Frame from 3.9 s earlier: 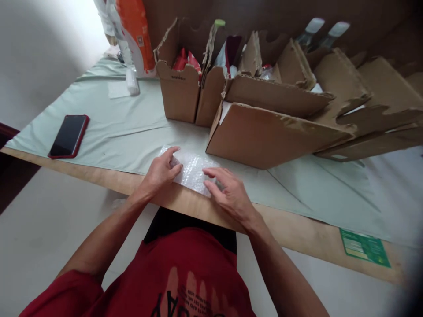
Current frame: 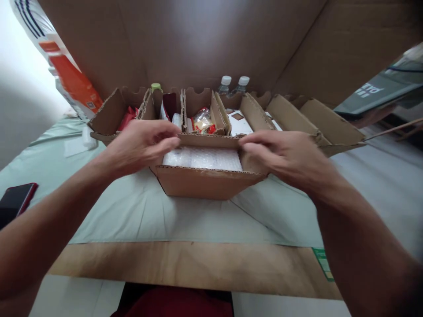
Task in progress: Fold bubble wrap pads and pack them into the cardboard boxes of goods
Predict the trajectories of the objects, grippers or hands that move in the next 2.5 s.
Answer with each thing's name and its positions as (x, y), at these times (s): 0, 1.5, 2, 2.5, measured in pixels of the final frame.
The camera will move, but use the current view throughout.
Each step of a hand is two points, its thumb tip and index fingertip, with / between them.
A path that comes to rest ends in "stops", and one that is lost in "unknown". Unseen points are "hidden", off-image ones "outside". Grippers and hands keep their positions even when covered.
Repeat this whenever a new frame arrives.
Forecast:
folded bubble wrap pad: (202, 159) (218, 164) (95, 195) (61, 167)
open cardboard box of purple-and-white packs: (208, 169) (237, 171) (85, 200) (61, 173)
left hand: (175, 144)/(175, 141) (177, 205)/(154, 155) outside/(35, 167) (52, 206)/(54, 192)
right hand: (249, 147)/(248, 153) (234, 205)/(248, 189) (126, 255)/(133, 208) (122, 221)/(112, 215)

